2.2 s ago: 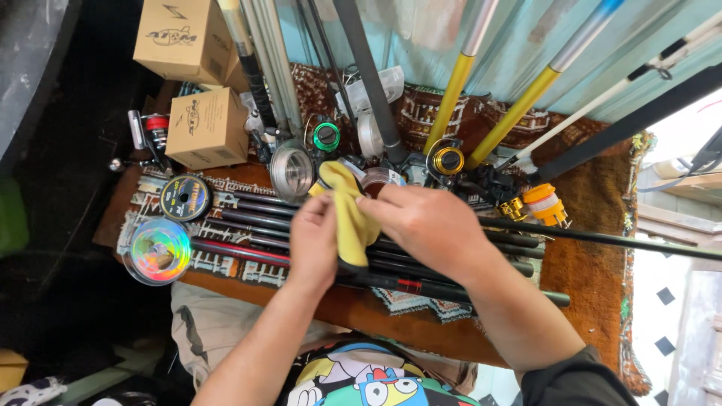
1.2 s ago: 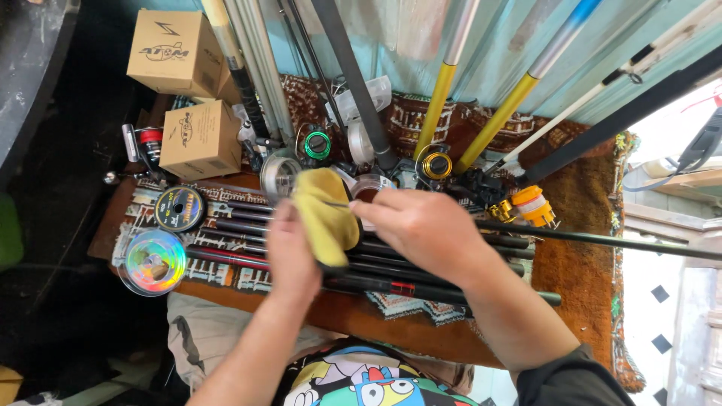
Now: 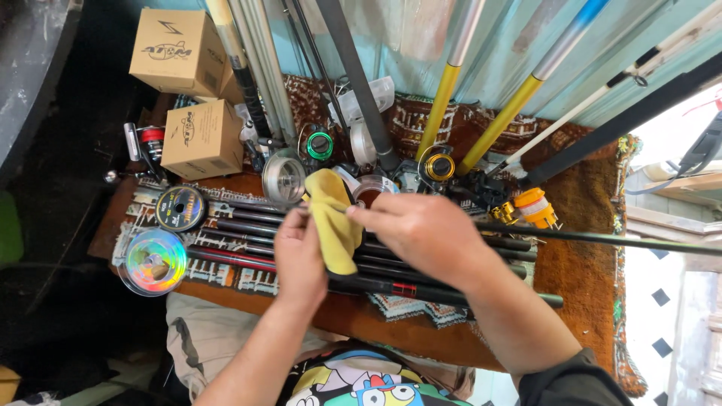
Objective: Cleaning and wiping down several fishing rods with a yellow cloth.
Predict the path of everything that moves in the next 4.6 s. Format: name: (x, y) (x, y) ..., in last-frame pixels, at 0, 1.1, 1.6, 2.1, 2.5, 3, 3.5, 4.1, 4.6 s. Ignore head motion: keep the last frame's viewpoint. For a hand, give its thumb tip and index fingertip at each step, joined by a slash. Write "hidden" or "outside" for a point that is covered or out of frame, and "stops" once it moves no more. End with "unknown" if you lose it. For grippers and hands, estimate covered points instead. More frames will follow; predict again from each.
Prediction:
yellow cloth: (334, 221) (325, 221) (330, 218) (343, 222) (344, 221) (343, 220) (353, 225) (349, 223) (358, 224)
left hand: (316, 208)/(320, 213) (297, 204)/(304, 212) (308, 207)/(313, 213) (332, 208)/(334, 215) (336, 208)/(338, 214) (335, 206)/(338, 210) (346, 223)/(326, 186) (340, 211)/(334, 195) (354, 211)/(359, 202)
right hand: (378, 219)/(352, 216) (388, 214)/(364, 209) (379, 225)/(359, 216) (381, 217)/(357, 212) (374, 216)/(352, 213) (378, 210)/(355, 208) (386, 204)/(359, 201) (380, 203)/(355, 200) (368, 205)/(363, 209)

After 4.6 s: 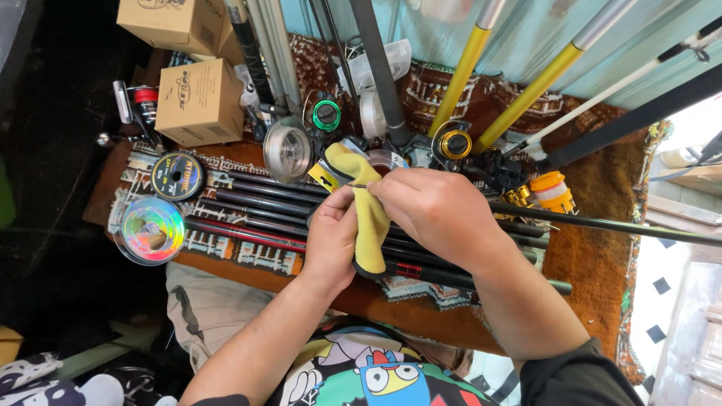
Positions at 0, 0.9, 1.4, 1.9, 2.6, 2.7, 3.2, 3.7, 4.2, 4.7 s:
yellow cloth: (367, 210) (322, 193) (345, 204) (348, 208) (336, 206) (336, 206) (320, 199) (325, 198) (346, 208) (326, 193)
long thin black fishing rod: (500, 208) (500, 211) (489, 217) (491, 214) (494, 217) (494, 216) (509, 213) (489, 223) (497, 210) (513, 207)
left hand: (363, 197)/(369, 187) (288, 178)/(296, 172) (336, 196)/(338, 190) (339, 205)/(340, 198) (320, 195)/(325, 200) (322, 200)/(327, 205) (292, 180)/(302, 177) (304, 182)/(311, 182) (336, 191)/(337, 194) (304, 171)/(312, 168)
right hand: (383, 191)/(376, 195) (387, 196)/(367, 188) (375, 204)/(354, 195) (377, 206)/(359, 199) (388, 205)/(357, 198) (388, 206)/(357, 199) (402, 195)/(369, 188) (378, 204)/(345, 189) (386, 200)/(358, 190) (401, 191)/(377, 178)

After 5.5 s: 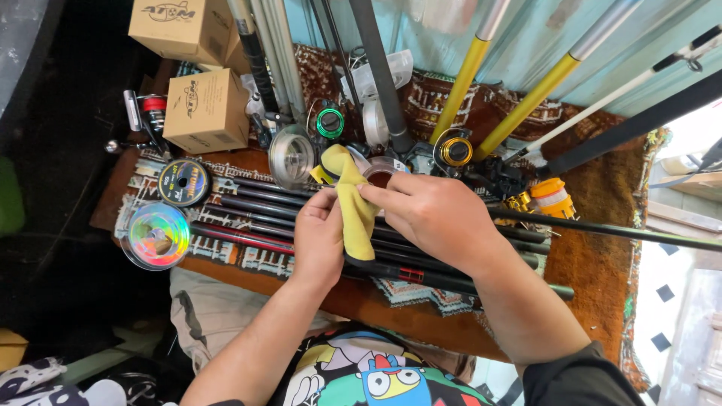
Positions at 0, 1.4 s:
yellow cloth: (353, 205) (329, 201)
left hand: (348, 192)/(354, 196) (320, 198)/(320, 182)

